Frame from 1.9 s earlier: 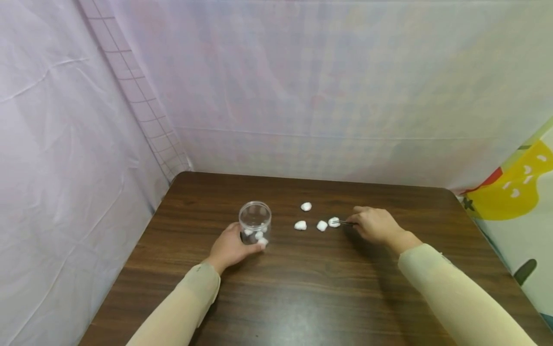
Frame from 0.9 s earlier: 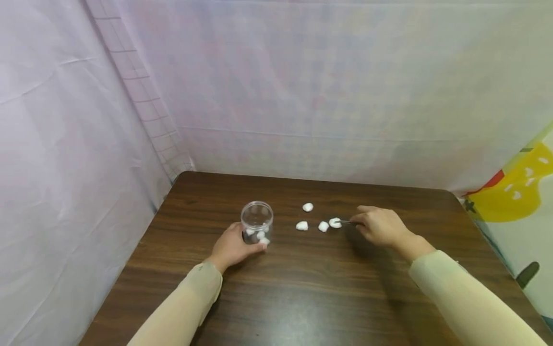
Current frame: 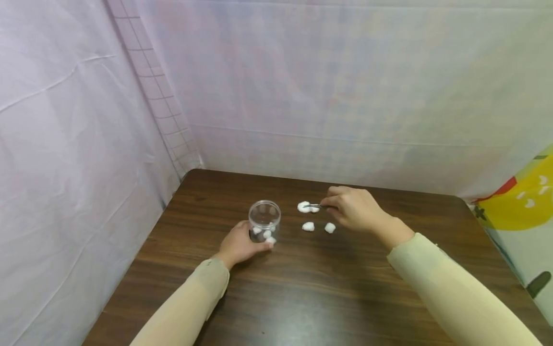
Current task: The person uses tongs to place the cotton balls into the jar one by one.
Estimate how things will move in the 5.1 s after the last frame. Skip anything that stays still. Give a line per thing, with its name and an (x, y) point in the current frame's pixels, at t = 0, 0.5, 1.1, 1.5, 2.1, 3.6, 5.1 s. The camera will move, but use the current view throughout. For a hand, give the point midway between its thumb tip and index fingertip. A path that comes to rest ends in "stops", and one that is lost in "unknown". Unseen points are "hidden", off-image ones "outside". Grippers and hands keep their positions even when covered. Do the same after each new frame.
metal tweezers: (315, 206) (284, 203) (278, 211) (283, 209) (335, 214) (340, 227) (340, 225)
white cotton ball: (303, 207) (272, 206) (267, 214) (257, 236) stops
right hand: (332, 207) (301, 204) (296, 209) (300, 208) (347, 217) (354, 228) (355, 226)

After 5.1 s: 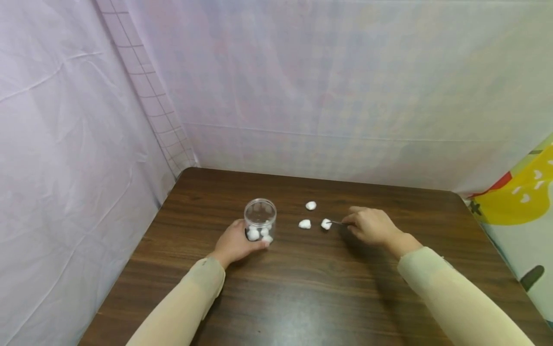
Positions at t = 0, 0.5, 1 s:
metal tweezers: (337, 223) (325, 211) (290, 199)
white cotton ball: (326, 224) (313, 213) (278, 203)
right hand: (352, 223) (341, 212) (308, 200)

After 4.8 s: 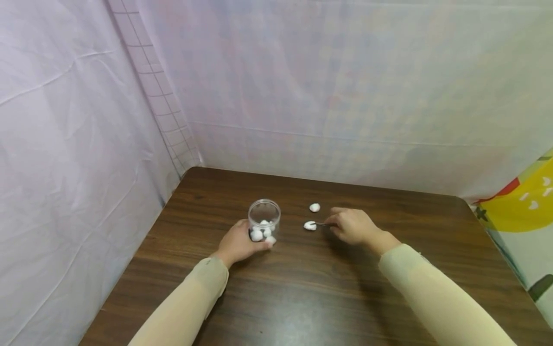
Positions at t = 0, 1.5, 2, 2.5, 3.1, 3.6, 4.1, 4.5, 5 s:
metal tweezers: (321, 224) (290, 200) (280, 209) (282, 211) (293, 207) (321, 212) (326, 211) (325, 210) (324, 207)
white cotton ball: (310, 226) (278, 202) (268, 212) (266, 232) stops
right hand: (335, 225) (308, 202) (297, 208) (298, 210) (310, 208) (332, 213) (340, 213) (339, 211) (337, 209)

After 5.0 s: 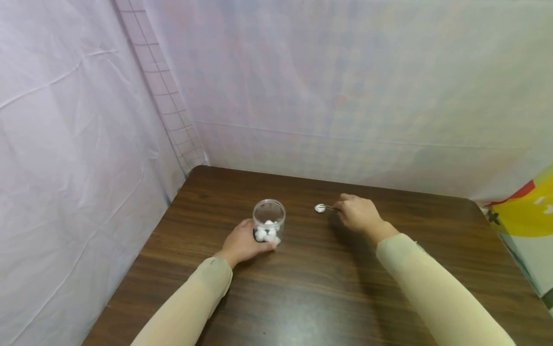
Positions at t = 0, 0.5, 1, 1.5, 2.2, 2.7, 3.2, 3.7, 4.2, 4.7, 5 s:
metal tweezers: (329, 208) (329, 209) (330, 211) (330, 216) (320, 213) (311, 207) (291, 205) (288, 211) (290, 211) (314, 215) (320, 227)
white cotton ball: (320, 208) (320, 209) (322, 210) (319, 215) (308, 212) (299, 205) (279, 204) (275, 215) (277, 229) stops
right hand: (343, 210) (342, 212) (344, 213) (344, 217) (336, 215) (327, 209) (310, 206) (305, 211) (309, 211) (330, 218) (335, 228)

